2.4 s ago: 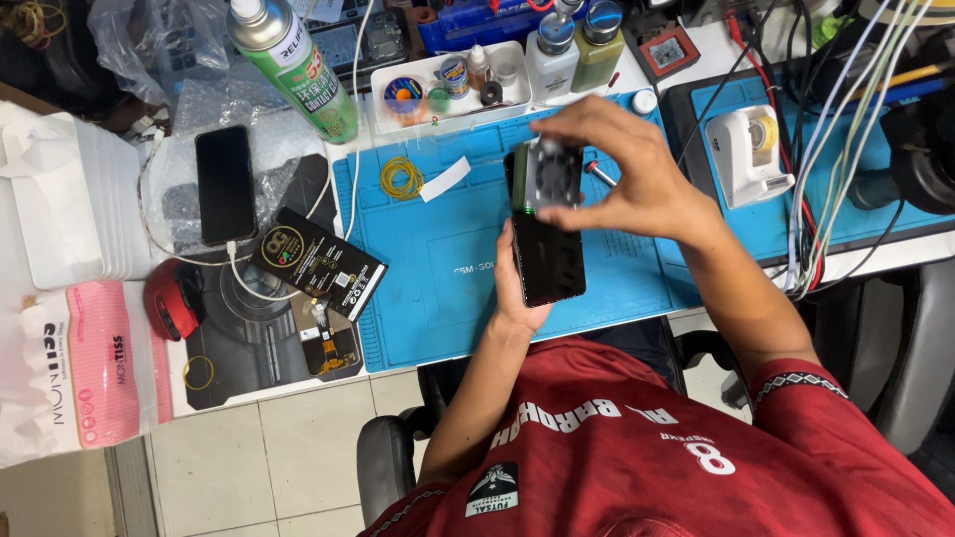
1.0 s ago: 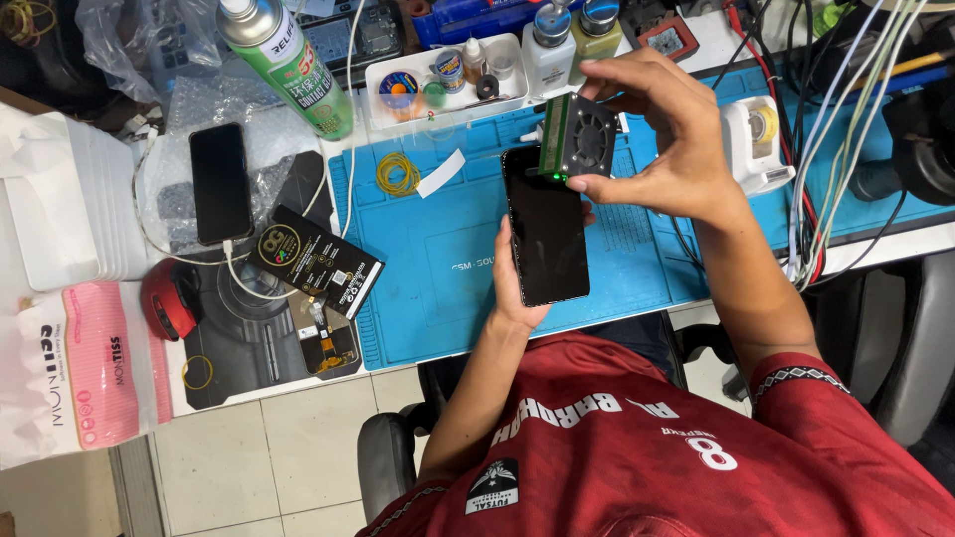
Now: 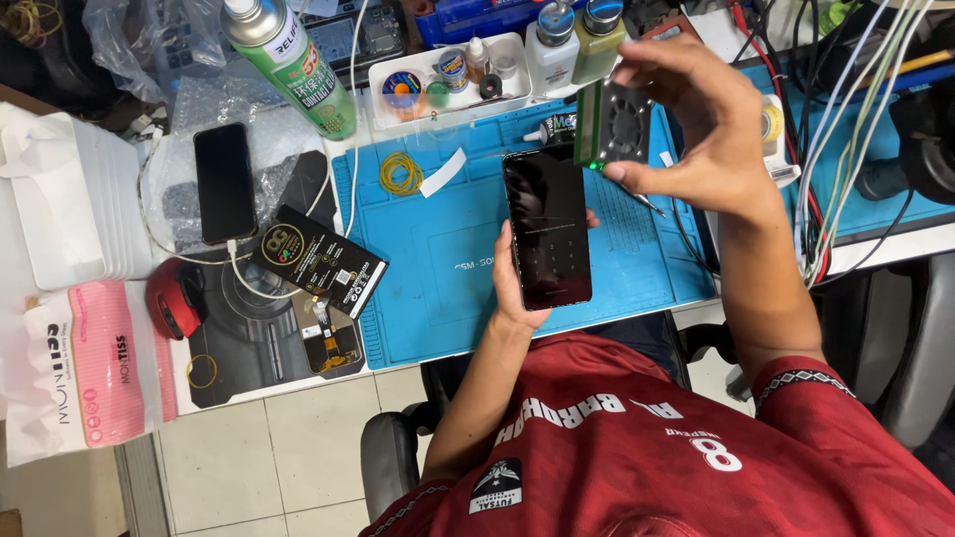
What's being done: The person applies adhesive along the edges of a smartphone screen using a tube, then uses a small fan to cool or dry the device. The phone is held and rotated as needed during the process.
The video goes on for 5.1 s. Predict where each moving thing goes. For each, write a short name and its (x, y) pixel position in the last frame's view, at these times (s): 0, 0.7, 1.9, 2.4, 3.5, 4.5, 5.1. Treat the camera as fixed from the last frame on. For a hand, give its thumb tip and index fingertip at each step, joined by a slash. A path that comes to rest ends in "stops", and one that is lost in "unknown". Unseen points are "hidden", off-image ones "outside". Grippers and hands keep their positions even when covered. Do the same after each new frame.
large black smartphone: (548, 227) (548, 228) (547, 227) (547, 225) (564, 209) stops
small black and green fan: (613, 125) (601, 150) (631, 137) (631, 138) (637, 136) (628, 128) (639, 118)
left hand: (504, 216)/(571, 194) (505, 217)/(573, 198) (502, 218)/(570, 196) (504, 216)/(569, 196) (586, 241)/(581, 199) (536, 228)/(578, 197) (517, 215)/(574, 197)
right hand: (607, 170)/(629, 57) (601, 190)/(616, 80) (626, 179)/(640, 58) (625, 181)/(643, 59) (631, 178)/(652, 58) (616, 172)/(642, 62) (624, 167)/(656, 54)

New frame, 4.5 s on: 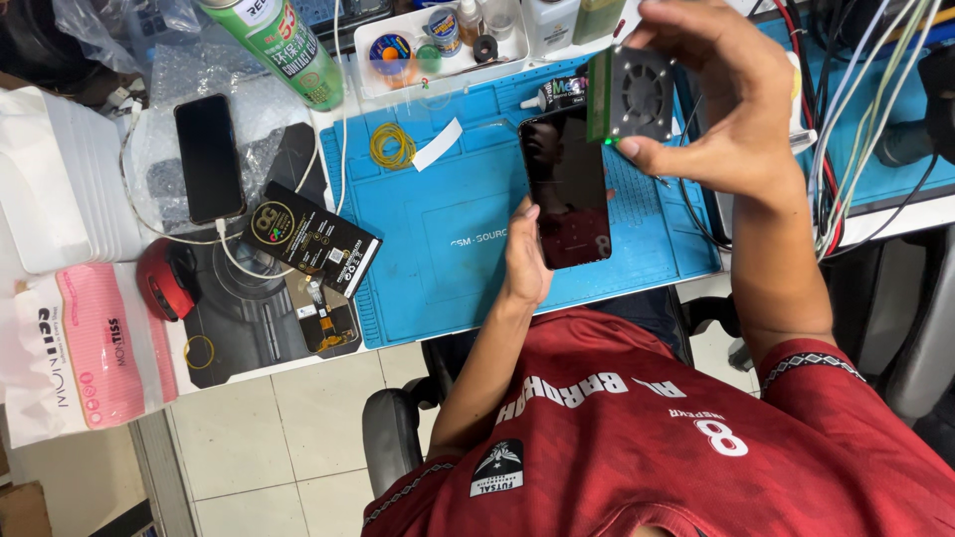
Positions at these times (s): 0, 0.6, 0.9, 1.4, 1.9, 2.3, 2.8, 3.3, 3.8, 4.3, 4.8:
small black and green fan: (631, 95) (643, 84) (622, 115) (627, 109) (614, 121) (620, 120) (629, 86) (637, 106) (633, 121) (624, 151) (634, 118)
left hand: (534, 205)/(580, 171) (515, 192)/(576, 171) (522, 186)/(578, 168) (522, 187)/(574, 165) (522, 188)/(576, 170) (524, 188)/(577, 168) (521, 187)/(575, 167) stops
right hand: (618, 145)/(647, 20) (626, 139)/(662, 9) (621, 161)/(640, 22) (620, 156)/(644, 15) (614, 164)/(628, 25) (616, 158)/(637, 21) (614, 138)/(646, 13) (630, 151)/(649, 30) (628, 166)/(627, 50) (629, 184)/(608, 74) (634, 173)/(623, 55)

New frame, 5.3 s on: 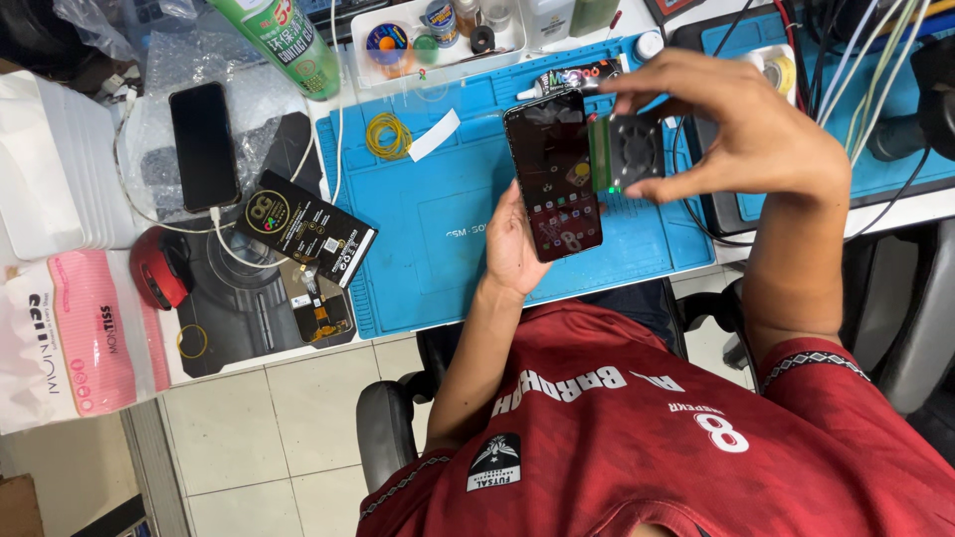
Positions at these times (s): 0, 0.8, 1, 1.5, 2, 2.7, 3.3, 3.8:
small black and green fan: (627, 152) (647, 99) (646, 102) (641, 93) (634, 112) (656, 81) (606, 108) (634, 56)
right hand: (637, 188)/(609, 74) (641, 147)/(647, 21) (642, 153)/(645, 23) (634, 147)/(642, 15) (634, 151)/(640, 25) (644, 125)/outside (602, 145)/(608, 33) (607, 114)/(628, 9)

